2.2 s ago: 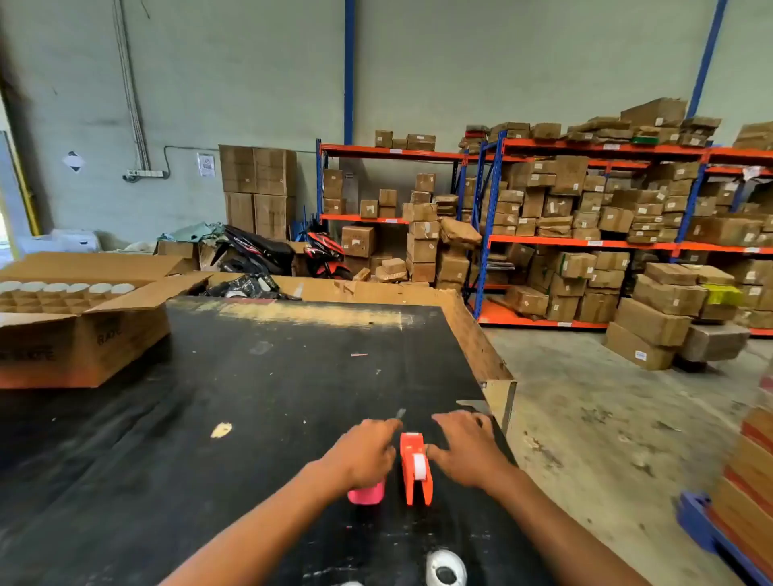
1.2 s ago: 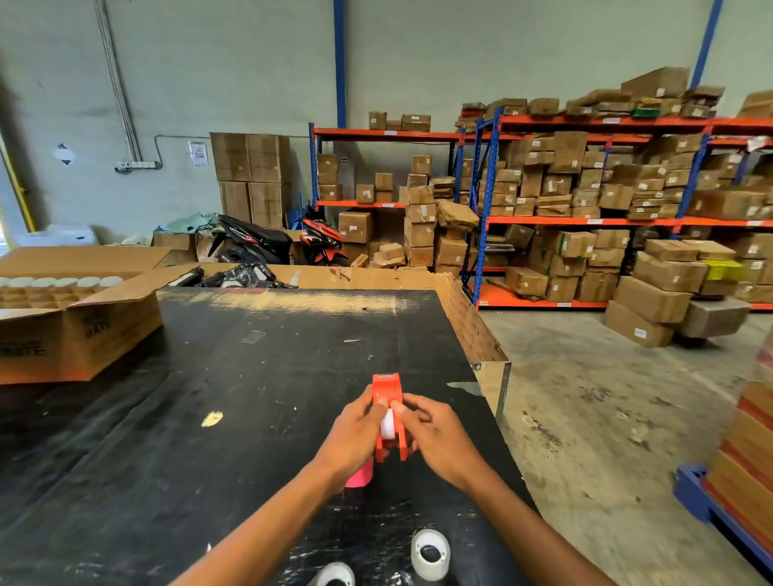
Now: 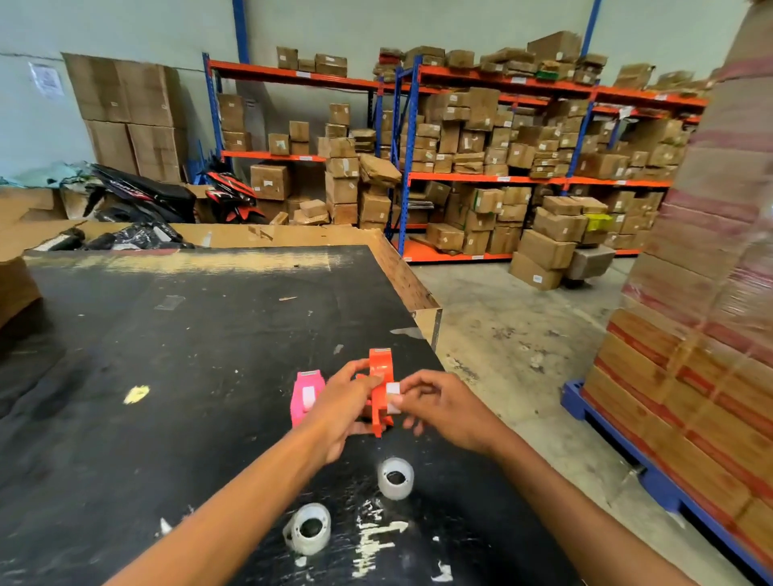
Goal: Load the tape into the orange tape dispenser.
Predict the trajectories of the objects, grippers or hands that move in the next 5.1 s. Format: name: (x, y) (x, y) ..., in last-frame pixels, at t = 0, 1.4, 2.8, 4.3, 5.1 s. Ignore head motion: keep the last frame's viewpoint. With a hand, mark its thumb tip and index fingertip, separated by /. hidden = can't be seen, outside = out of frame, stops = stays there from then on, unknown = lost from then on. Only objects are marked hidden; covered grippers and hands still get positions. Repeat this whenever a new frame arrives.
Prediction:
orange tape dispenser: (380, 384) (318, 407) (297, 395) (308, 371) (332, 388)
orange dispenser side cover: hidden (361, 379) (321, 390) (326, 391) (348, 412)
empty white tape core: (394, 396) (450, 488) stops
clear tape roll: (395, 478) (344, 411) (303, 402) (310, 389) (337, 404)
left hand: (381, 375)/(385, 365) (324, 400)/(328, 401) (291, 389)/(311, 389) (298, 365)/(310, 347) (325, 375)/(335, 363)
right hand: (390, 400)/(393, 395) (346, 417)/(342, 402) (316, 393)/(313, 374) (316, 360)/(305, 341) (332, 390)/(335, 386)

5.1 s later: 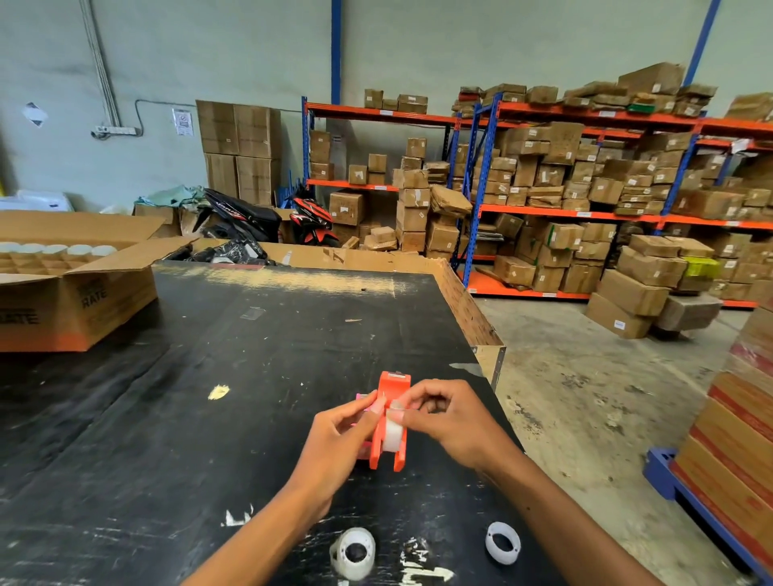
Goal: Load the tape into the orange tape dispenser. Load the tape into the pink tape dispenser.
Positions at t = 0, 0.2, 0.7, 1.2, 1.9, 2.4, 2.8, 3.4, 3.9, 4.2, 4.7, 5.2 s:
orange tape dispenser: (389, 414) (384, 425) (386, 433) (389, 437) (436, 420) (435, 412) (403, 419) stops
orange dispenser side cover: (402, 441) (401, 437) (405, 440) (406, 440) (443, 433) (438, 429) (426, 436) stops
empty white tape core: hidden hidden hidden hidden (366, 420) (366, 420) (364, 419) (362, 418) (361, 416) (365, 393) (380, 424) (403, 502)
clear tape roll: (393, 431) (391, 434) (392, 445) (390, 452) (430, 431) (426, 425) stops
small clear plastic spindle: hidden hidden hidden hidden hidden hidden hidden hidden hidden hidden (367, 427) (362, 449)
left hand: (383, 401)/(394, 390) (383, 405)/(397, 395) (412, 428)/(409, 405) (407, 445)/(406, 397) (421, 399)/(427, 419) (418, 409)/(429, 418) (380, 410)/(377, 380) (367, 449)/(364, 413) (364, 452)/(367, 417) (359, 456)/(354, 400) (364, 420)/(380, 439) (354, 446)/(366, 447)
right hand: (389, 417)/(392, 413) (395, 390)/(401, 386) (402, 374)/(402, 380) (402, 381)/(405, 387) (435, 400)/(422, 422) (427, 401)/(414, 419) (428, 374)/(426, 394) (355, 412)/(374, 407) (359, 412)/(373, 427) (361, 386)/(374, 401) (370, 427)/(381, 434) (393, 516)/(411, 503)

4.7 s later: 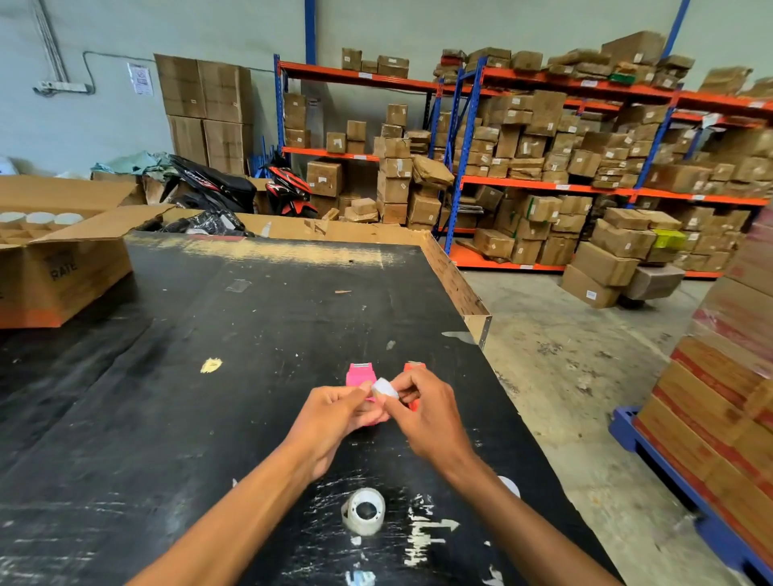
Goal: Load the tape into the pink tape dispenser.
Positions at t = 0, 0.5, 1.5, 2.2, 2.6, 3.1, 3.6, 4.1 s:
empty white tape core: (385, 389) (412, 460) (422, 508) stops
clear tape roll: (364, 511) (364, 511) (349, 426) (362, 411) (356, 412) (352, 398) (364, 388) (366, 368)
small clear plastic spindle: (372, 393) (368, 414) (328, 433) (350, 420) (345, 417) hidden hidden hidden
left hand: (369, 386)/(384, 404) (360, 411)/(372, 412) (321, 434)/(329, 425) (347, 417)/(349, 401) (344, 410)/(356, 409) (344, 399)/(351, 388) (354, 387)/(359, 379) (354, 373)/(363, 366)
right hand: (376, 393)/(387, 399) (403, 474)/(420, 462) (345, 433)/(348, 397) (362, 425)/(355, 389) (358, 428)/(351, 389) (351, 415)/(351, 377) (363, 401)/(364, 369) (361, 368)/(363, 358)

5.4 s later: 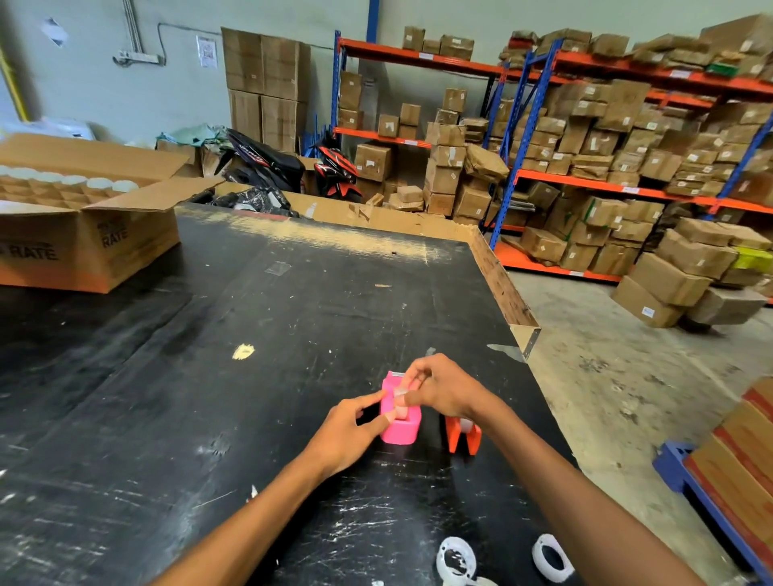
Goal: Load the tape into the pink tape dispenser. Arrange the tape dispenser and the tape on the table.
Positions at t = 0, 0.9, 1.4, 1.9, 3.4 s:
empty white tape core: (553, 557) (553, 557) (553, 557) (553, 557) (355, 415)
empty white tape core: (455, 559) (455, 559) (455, 559) (455, 559) (292, 410)
left hand: (396, 411)/(389, 387) (404, 404)/(397, 404) (402, 403)/(397, 399) (408, 404)/(400, 386) (301, 419)/(302, 393)
right hand: (398, 403)/(402, 391) (403, 370)/(403, 373) (404, 372)/(406, 375) (418, 361)/(417, 367) (345, 426)/(348, 403)

